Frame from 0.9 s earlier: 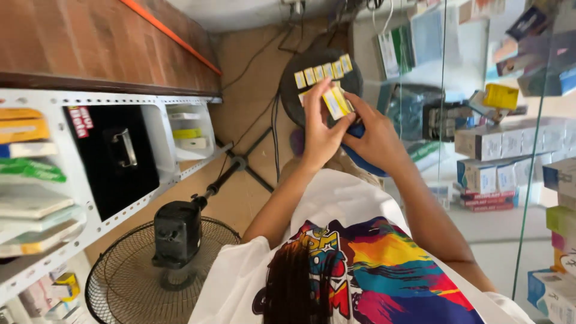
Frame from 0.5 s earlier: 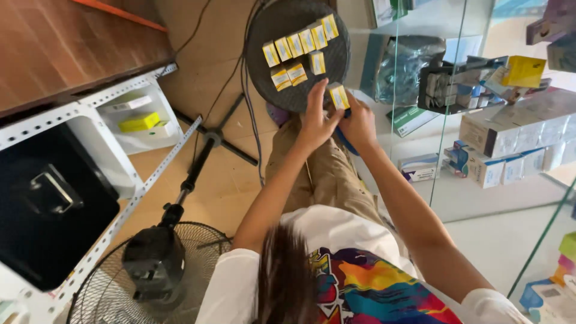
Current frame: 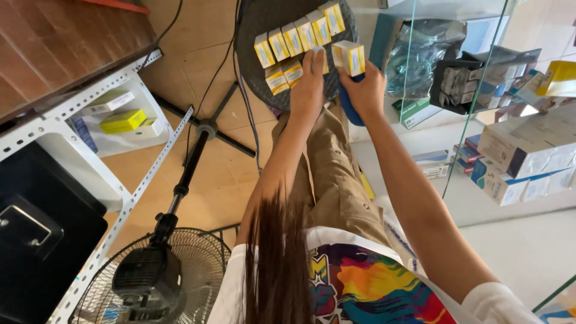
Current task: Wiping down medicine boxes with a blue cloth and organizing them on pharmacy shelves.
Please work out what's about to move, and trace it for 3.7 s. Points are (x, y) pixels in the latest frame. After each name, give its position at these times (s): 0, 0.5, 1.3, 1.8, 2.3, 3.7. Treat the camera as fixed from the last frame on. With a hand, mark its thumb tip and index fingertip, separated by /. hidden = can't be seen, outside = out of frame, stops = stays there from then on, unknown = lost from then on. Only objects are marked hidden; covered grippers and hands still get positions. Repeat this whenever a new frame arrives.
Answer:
blue cloth: (350, 103) (340, 106) outside hidden hidden outside
yellow and white medicine box: (349, 58) (333, 60) hidden hidden hidden hidden
right hand: (341, 70)/(352, 63) (331, 76)/(334, 57) outside unknown

